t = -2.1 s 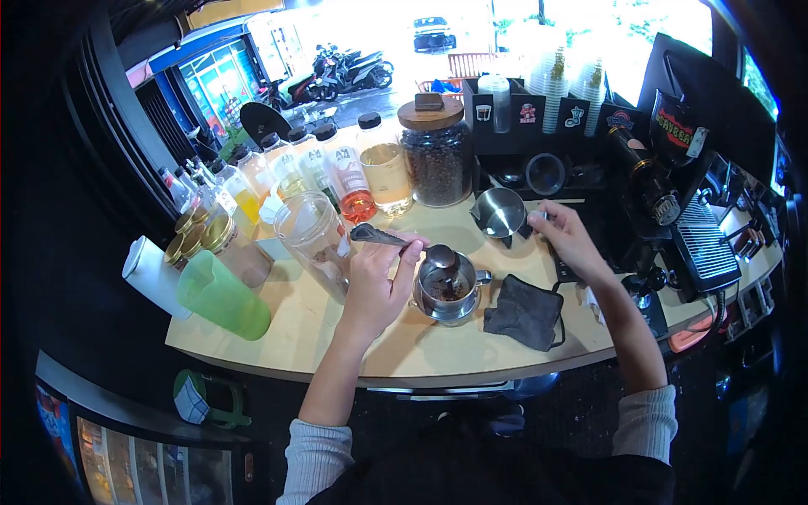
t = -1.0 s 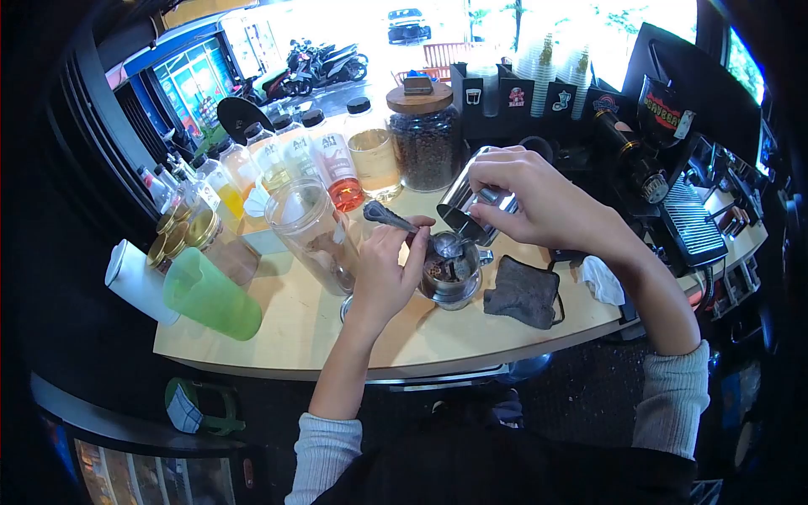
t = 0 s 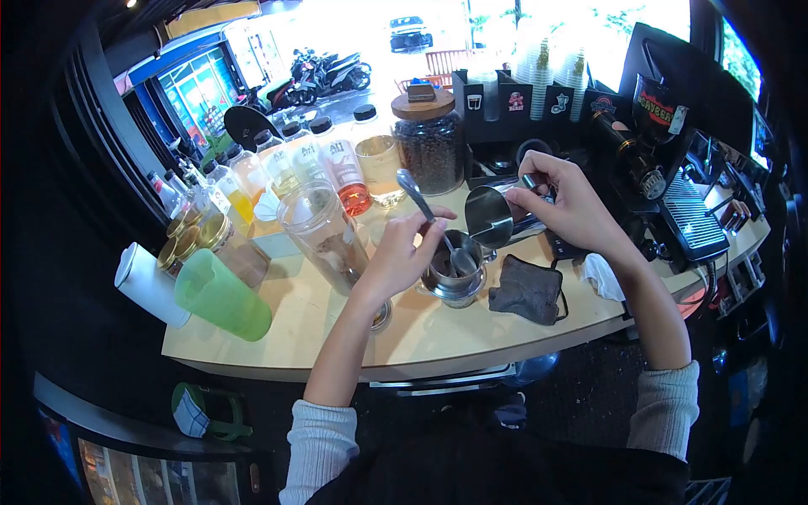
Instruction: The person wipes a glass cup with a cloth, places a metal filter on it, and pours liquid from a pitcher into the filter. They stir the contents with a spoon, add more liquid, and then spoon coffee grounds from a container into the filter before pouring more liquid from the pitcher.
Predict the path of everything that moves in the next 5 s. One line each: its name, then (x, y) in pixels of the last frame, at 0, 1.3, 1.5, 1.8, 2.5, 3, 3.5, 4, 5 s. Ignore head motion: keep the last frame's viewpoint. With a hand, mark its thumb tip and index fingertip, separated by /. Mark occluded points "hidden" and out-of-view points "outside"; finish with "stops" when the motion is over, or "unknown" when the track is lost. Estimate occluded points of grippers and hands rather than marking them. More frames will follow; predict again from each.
stainless steel pitcher: (501, 215) (519, 288) (463, 339) (386, 360) (285, 317) (287, 319) (282, 326) stops
metal spoon: (431, 216) (405, 262) (405, 262) (405, 262) hidden hidden hidden hidden hidden
green plastic jug: (223, 295) (223, 295) (223, 295) (223, 295) (219, 292) (211, 288) (206, 300) (207, 299) (197, 295)
left hand: (447, 226)/(452, 216) (421, 316)/(387, 267) (367, 334)/(340, 300) (310, 340)/(286, 315) (246, 311)/(197, 295) (231, 317)/(181, 287) (220, 325)/(178, 292) (223, 323)/(182, 290) (213, 319)/(171, 288)
right hand: (511, 195)/(528, 192) (552, 246)/(558, 255) (497, 304)/(502, 314) (413, 330)/(422, 338) (303, 302)/(307, 312) (304, 311)/(307, 320) (297, 316)/(300, 325) stops

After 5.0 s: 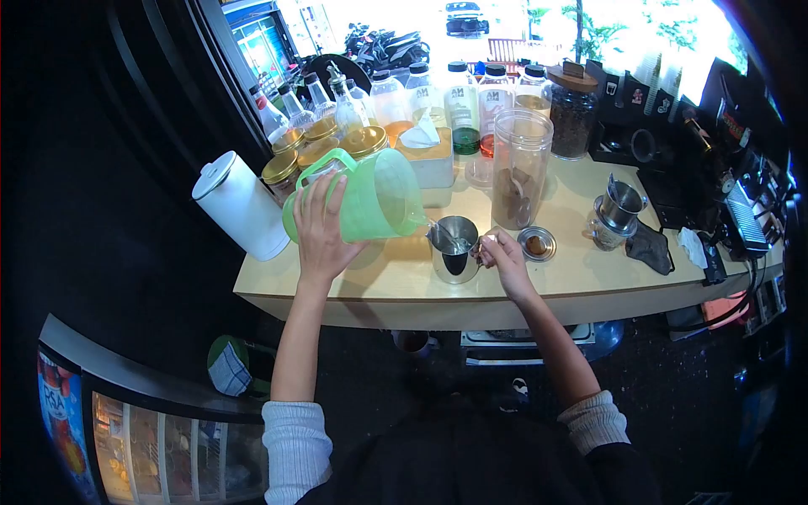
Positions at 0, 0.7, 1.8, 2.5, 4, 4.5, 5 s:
stainless steel pitcher: (454, 249) (455, 248) (454, 248) (453, 248) (677, 232) (679, 182) (661, 168)
green plastic jug: (359, 199) (354, 197) (356, 190) (370, 201) (392, 206) stops
left hand: (369, 233)/(342, 178) (364, 230)/(340, 175) (363, 226)/(332, 170) (404, 234)/(346, 190) (603, 227)/(592, 196) (619, 238)/(600, 185) (617, 236)/(601, 196)
right hand: (483, 236)/(481, 248) (484, 237)/(481, 248) (484, 236)/(481, 247) (483, 236)/(481, 247) (700, 224)/(700, 227) (693, 169)/(697, 175) (669, 154)/(674, 158)

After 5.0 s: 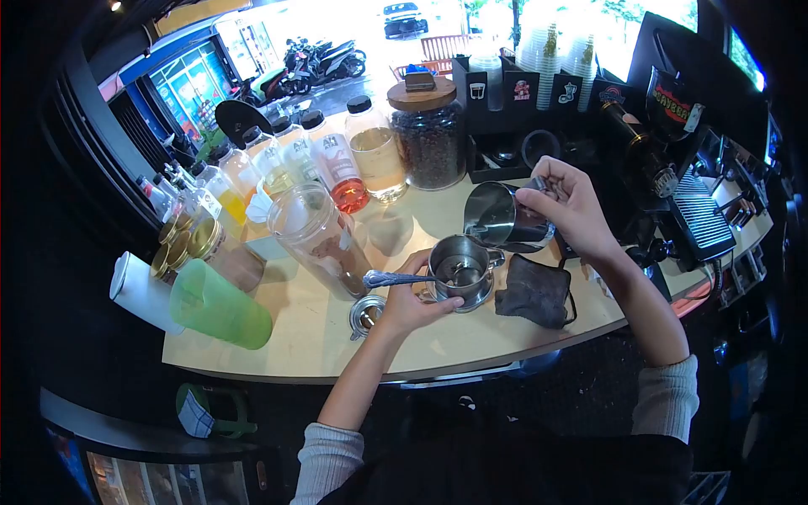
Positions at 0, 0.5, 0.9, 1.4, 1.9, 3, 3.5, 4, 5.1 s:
metal spoon: (407, 278) (407, 278) (407, 278) (406, 275) (410, 247) (419, 256) (428, 261) hidden (503, 265)
left hand: (461, 304)/(442, 253) (462, 304)/(443, 252) (461, 304)/(443, 251) (417, 271)/(419, 260) (404, 237)/(411, 227) (411, 256)/(421, 243) (425, 260)/(434, 247) (486, 276)/(485, 257) (476, 297)/(450, 235)
right hand: (520, 192)/(535, 194) (504, 202)/(522, 202) (520, 201)/(536, 201) (516, 208)/(532, 207) (512, 200)/(531, 199) (539, 197)/(548, 203) (516, 208)/(522, 214) (499, 284)/(482, 263) (533, 286)/(521, 273)

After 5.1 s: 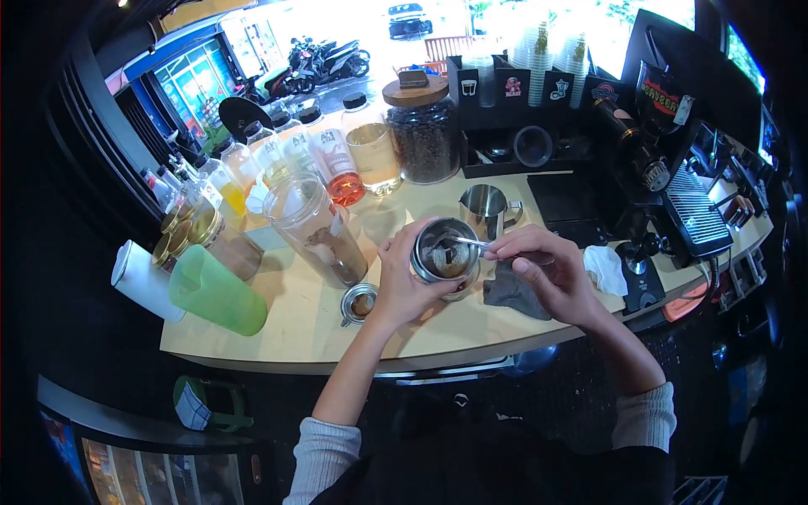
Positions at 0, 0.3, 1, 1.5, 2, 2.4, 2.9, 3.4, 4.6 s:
metal spoon: (477, 242) (490, 252) (478, 233) (467, 222) (492, 206) (491, 207) (499, 219) (521, 215) hidden
tall clear container of coffee grounds: (317, 230) (317, 230) (317, 230) (317, 230) (317, 230) (317, 230) (317, 230) (317, 230) (357, 258)
left hand: (461, 282)/(435, 221) (453, 284)/(440, 221) (449, 286)/(439, 221) (454, 280)/(431, 214) (455, 268)/(435, 210) (457, 273)/(436, 216) (458, 285)/(439, 228) (436, 283)/(402, 221) (378, 258)/(327, 235)
right hand: (512, 267)/(499, 254) (523, 253)/(501, 229) (484, 203)/(471, 209) (469, 192)/(460, 202) (525, 161)/(513, 168) (530, 168)/(518, 178) (530, 196)/(513, 199) (551, 206)/(533, 206) (361, 273)/(366, 270)

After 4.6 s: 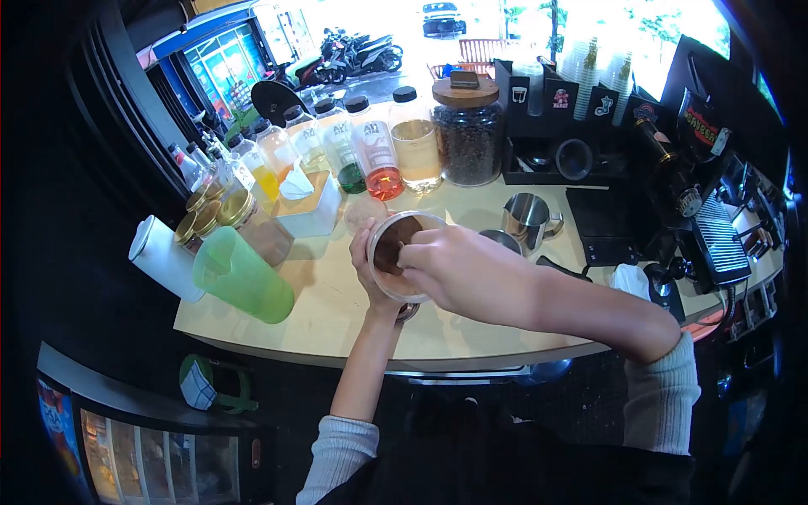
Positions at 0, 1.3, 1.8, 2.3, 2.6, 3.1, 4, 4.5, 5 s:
tall clear container of coffee grounds: (404, 256) (409, 257) (415, 252) (401, 241) (403, 238) (403, 239) (408, 241) (388, 230) (388, 204)
white plastic spoon: hidden (419, 271) (435, 248) (510, 230) (528, 235) (528, 245) (519, 220) (411, 239) (392, 197)
left hand: (419, 257)/(369, 229) (431, 268)/(368, 231) (432, 261)/(374, 228) (431, 256)/(371, 222) (433, 257)/(369, 222) (434, 259)/(367, 223) (433, 256)/(375, 221) (428, 257)/(372, 212) (417, 218)/(371, 182)
right hand: (416, 274)/(420, 270) (463, 264)/(450, 260) (487, 245)/(475, 244) (562, 233)/(553, 228) (572, 241)/(564, 238) (568, 248)/(559, 243) (576, 238)/(568, 228) (417, 219)/(404, 203) (452, 225)/(442, 206)

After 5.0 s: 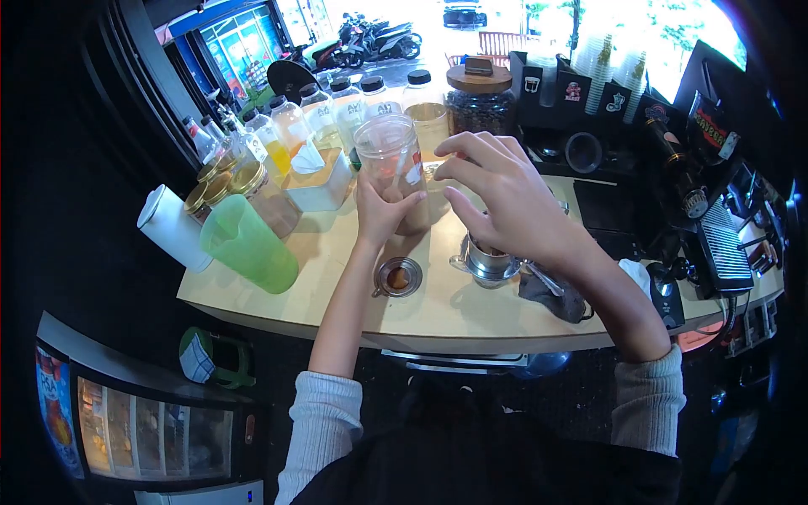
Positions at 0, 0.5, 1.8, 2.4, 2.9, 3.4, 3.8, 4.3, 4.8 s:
stainless steel pitcher: (534, 202) (534, 202) (534, 202) (534, 202) (534, 202) (534, 202) (532, 205) (564, 200) (554, 192)
tall clear container of coffee grounds: (395, 174) (405, 160) stops
round metal filter lid: (398, 276) (395, 280) (483, 208) (507, 199) (515, 209) (452, 206) (411, 250) stops
left hand: (424, 195)/(381, 158) (411, 305)/(384, 251) (469, 240)/(462, 158) (477, 235)/(503, 159) (475, 241)/(518, 184) (452, 241)/(415, 164) (418, 273)/(384, 227) (446, 255)/(415, 210) (495, 276)/(490, 220)
right hand: (456, 196)/(447, 177) (498, 234)/(494, 218) (581, 248)/(579, 232) (585, 261)/(585, 247) (573, 261)/(571, 248) (562, 208)/(561, 204) (553, 206)/(551, 217) (590, 183)/(589, 195) (568, 179)/(582, 183)

